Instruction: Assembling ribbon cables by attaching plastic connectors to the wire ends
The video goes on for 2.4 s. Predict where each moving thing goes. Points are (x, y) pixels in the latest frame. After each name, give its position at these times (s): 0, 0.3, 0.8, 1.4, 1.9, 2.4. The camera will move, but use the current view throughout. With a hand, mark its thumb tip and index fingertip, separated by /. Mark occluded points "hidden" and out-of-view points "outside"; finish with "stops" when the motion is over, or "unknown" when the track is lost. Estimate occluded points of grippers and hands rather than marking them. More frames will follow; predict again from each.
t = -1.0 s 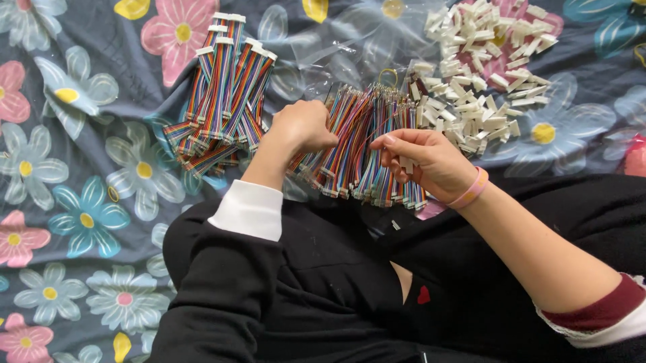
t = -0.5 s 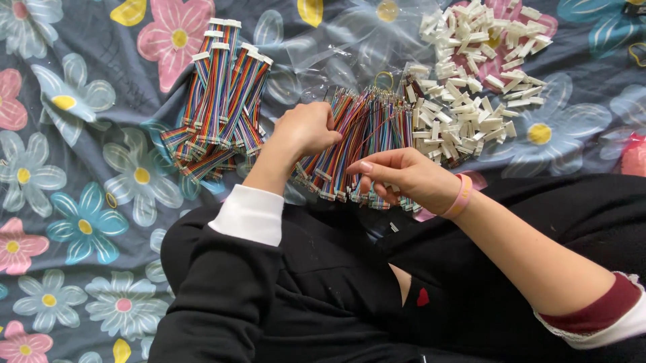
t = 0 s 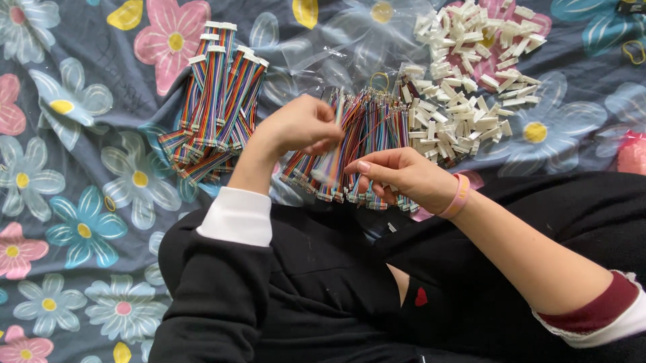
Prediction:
rainbow ribbon cable: (332, 143) (362, 137) (387, 115) (373, 75) (378, 75) (353, 92)
left hand: (343, 139)/(331, 140) (375, 131)/(363, 131) (389, 121)/(410, 121) (382, 104)/(375, 110) (391, 88)/(402, 92) (351, 66)/(361, 61)
right hand: (360, 167)/(349, 171) (369, 160)/(368, 182) (394, 145)/(394, 163) (383, 140)/(378, 158) (383, 136)/(384, 161) (374, 153)/(361, 168)

